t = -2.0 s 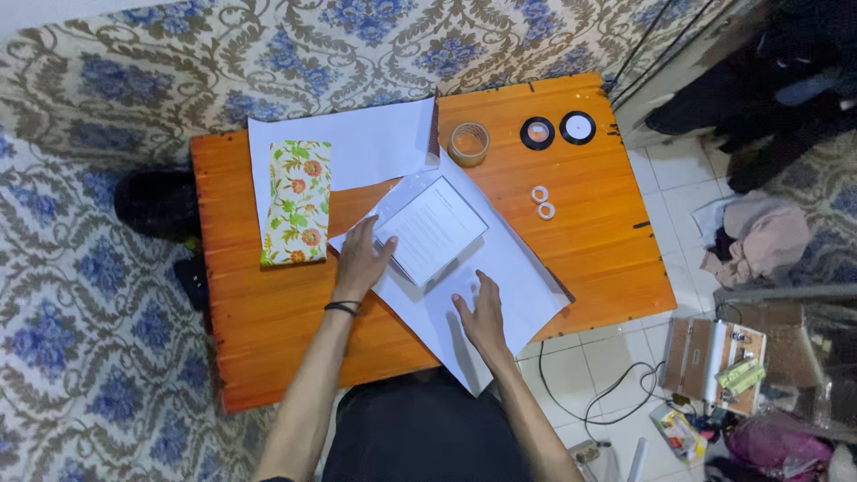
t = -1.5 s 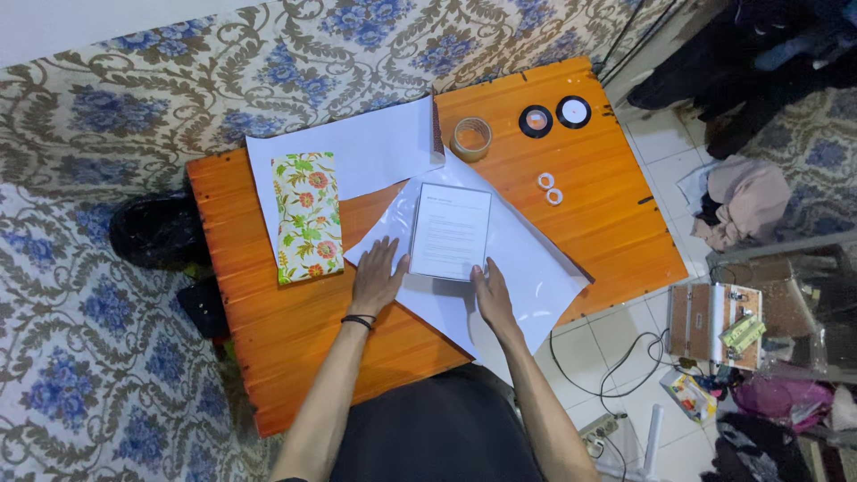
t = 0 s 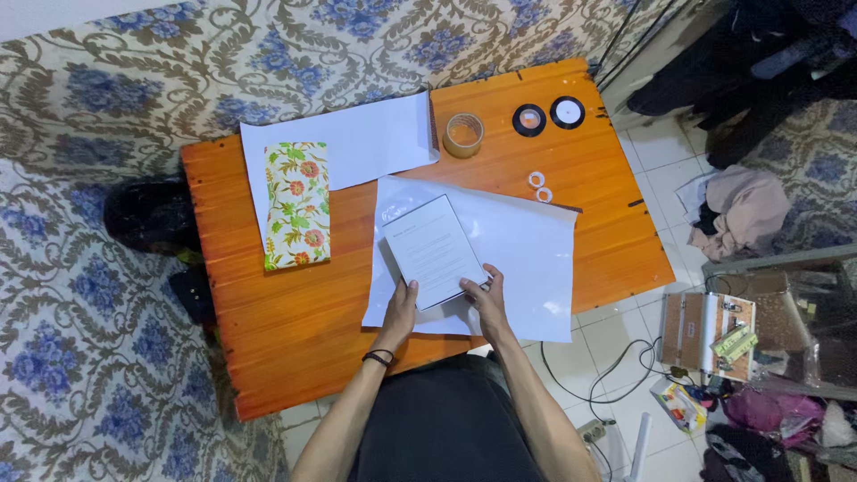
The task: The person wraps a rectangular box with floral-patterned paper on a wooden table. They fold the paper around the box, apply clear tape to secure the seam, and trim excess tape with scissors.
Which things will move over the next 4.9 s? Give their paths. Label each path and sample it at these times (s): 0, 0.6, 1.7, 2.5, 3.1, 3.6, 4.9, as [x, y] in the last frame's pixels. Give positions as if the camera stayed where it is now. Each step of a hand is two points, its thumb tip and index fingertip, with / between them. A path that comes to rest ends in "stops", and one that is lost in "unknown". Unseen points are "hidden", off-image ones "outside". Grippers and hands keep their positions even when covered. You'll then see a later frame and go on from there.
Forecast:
left hand: [414, 281]/[409, 269] [412, 301]/[408, 275] [385, 267]/[389, 255] [404, 280]/[395, 271] [365, 271]/[366, 258] [415, 273]/[404, 254] [407, 291]/[393, 278]
right hand: [464, 282]/[484, 266] [451, 283]/[488, 255] [396, 300]/[374, 288] [435, 287]/[475, 291] [484, 254]/[495, 227] [471, 234]/[461, 213] [432, 243]/[455, 215]

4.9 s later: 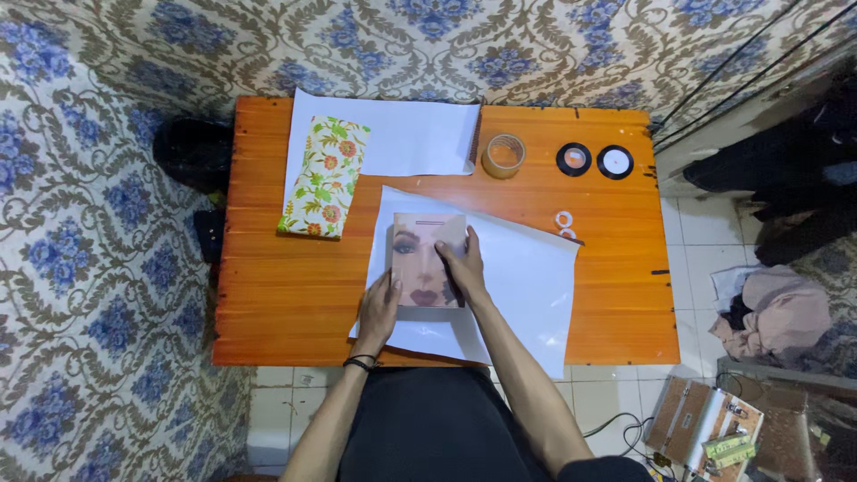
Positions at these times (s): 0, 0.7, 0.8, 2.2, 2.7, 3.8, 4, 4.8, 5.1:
left hand: [400, 283]/[391, 268] [391, 271]/[361, 256] [392, 267]/[387, 258] [405, 271]/[396, 245] [409, 269]/[400, 240] [407, 273]/[396, 236] [408, 269]/[395, 231] [409, 273]/[386, 243] [413, 274]/[390, 242]
right hand: [438, 245]/[469, 225] [421, 277]/[464, 262] [420, 278]/[457, 264] [427, 280]/[465, 266] [433, 279]/[466, 266] [431, 281]/[465, 268] [430, 284]/[464, 270] [431, 283]/[460, 260] [437, 284]/[467, 265]

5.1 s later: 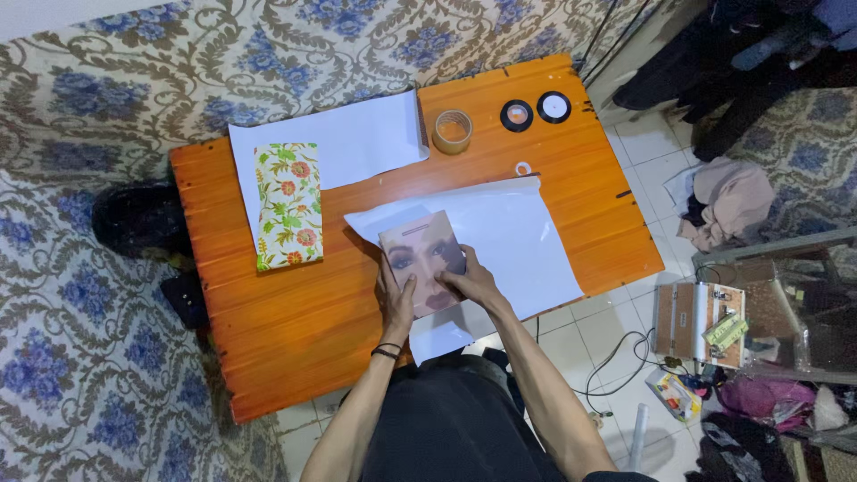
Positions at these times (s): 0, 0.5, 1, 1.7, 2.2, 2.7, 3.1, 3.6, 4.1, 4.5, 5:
rectangular box with face print and white back: [424, 264] [443, 257] [473, 248] [495, 243] [498, 248] [476, 248] [462, 250] [456, 246] [453, 248] [448, 248] [445, 249]
floral wrapping sheet with white underside: [471, 258] [478, 262] [498, 260] [525, 255] [530, 255] [503, 258] [492, 261] [482, 257] [478, 255] [474, 256] [472, 260]
left hand: [416, 276]/[383, 253] [439, 267]/[405, 240] [478, 259]/[446, 226] [529, 256]/[500, 219] [495, 248]/[476, 216] [469, 246]/[445, 217] [459, 249]/[427, 222] [455, 248]/[420, 214] [438, 206]/[412, 171] [435, 174]/[423, 179] [421, 162]/[404, 154]
right hand: [442, 278]/[462, 251] [460, 265]/[467, 252] [487, 259]/[485, 244] [501, 257]/[493, 241] [516, 242]/[499, 237] [496, 239]/[477, 239] [482, 243]/[478, 232] [465, 252]/[473, 233] [457, 254]/[470, 227] [454, 258]/[468, 232] [453, 257]/[466, 233]

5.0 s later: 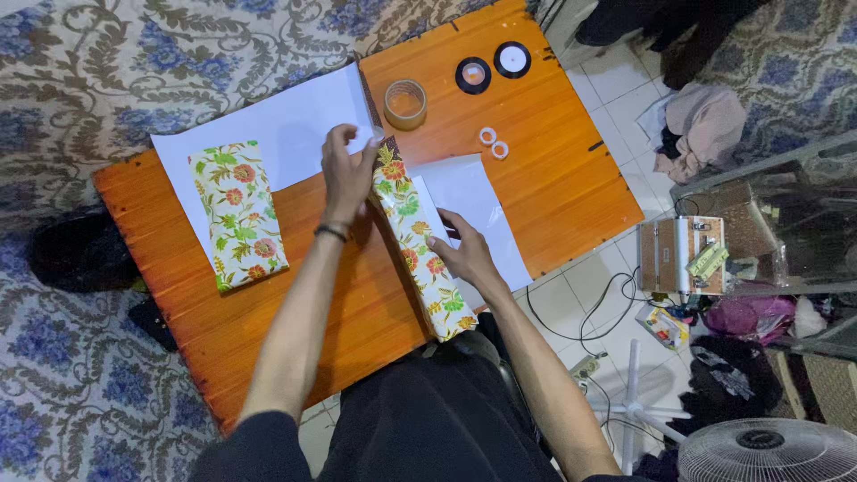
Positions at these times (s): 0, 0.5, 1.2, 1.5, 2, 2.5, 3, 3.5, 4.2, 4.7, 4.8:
left hand: [375, 143]/[355, 136] [415, 240]/[388, 213] [413, 239]/[387, 215] [419, 239]/[388, 212] [425, 240]/[401, 201] [421, 239]/[399, 201] [422, 239]/[400, 202] [419, 237]/[381, 193] [426, 228]/[386, 188] stops
right hand: [428, 242]/[438, 212] [435, 232]/[437, 205] [442, 238]/[440, 212] [443, 236]/[440, 211] [439, 245]/[442, 216] [441, 228]/[438, 205] [437, 213]/[434, 191] [435, 221]/[434, 198] [436, 211]/[432, 188] stops

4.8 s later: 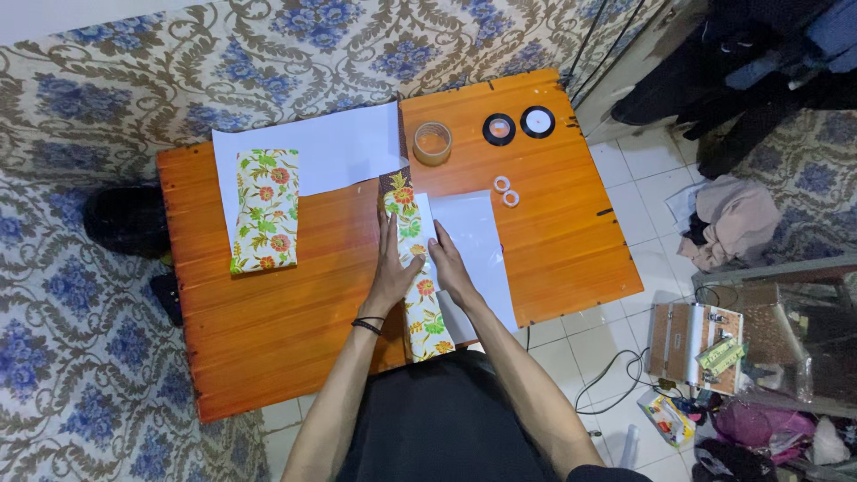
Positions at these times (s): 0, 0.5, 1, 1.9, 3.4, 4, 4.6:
left hand: [421, 258]/[391, 212] [418, 257]/[392, 214] [420, 259]/[384, 216] [422, 257]/[385, 217] [433, 257]/[412, 205] [430, 253]/[416, 209] [423, 255]/[385, 218]
right hand: [431, 240]/[435, 221] [430, 253]/[436, 231] [431, 260]/[436, 236] [436, 255]/[439, 237] stops

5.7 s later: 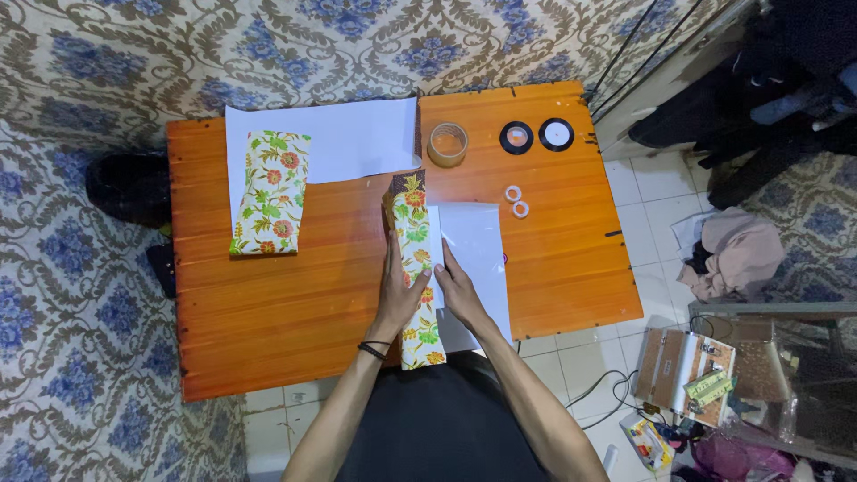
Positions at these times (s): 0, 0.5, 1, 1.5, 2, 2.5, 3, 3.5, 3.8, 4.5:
floral wrapping sheet with white underside: [449, 276] [446, 283] [443, 275] [446, 275] [446, 270] [444, 259] stops
left hand: [429, 271]/[392, 233] [414, 274]/[390, 237] [413, 274]/[395, 237] [414, 269]/[397, 233] [411, 260]/[397, 227] [408, 246]/[395, 213] [409, 246]/[395, 214] [420, 249]/[398, 212] [420, 249]/[394, 205] [424, 251]/[419, 210]
right hand: [437, 267]/[442, 240] [431, 277]/[440, 249] [431, 285]/[441, 258] [433, 289]/[442, 263] [436, 282]/[442, 256] [432, 270]/[438, 244] [431, 273]/[439, 248] [422, 284]/[441, 247] stops

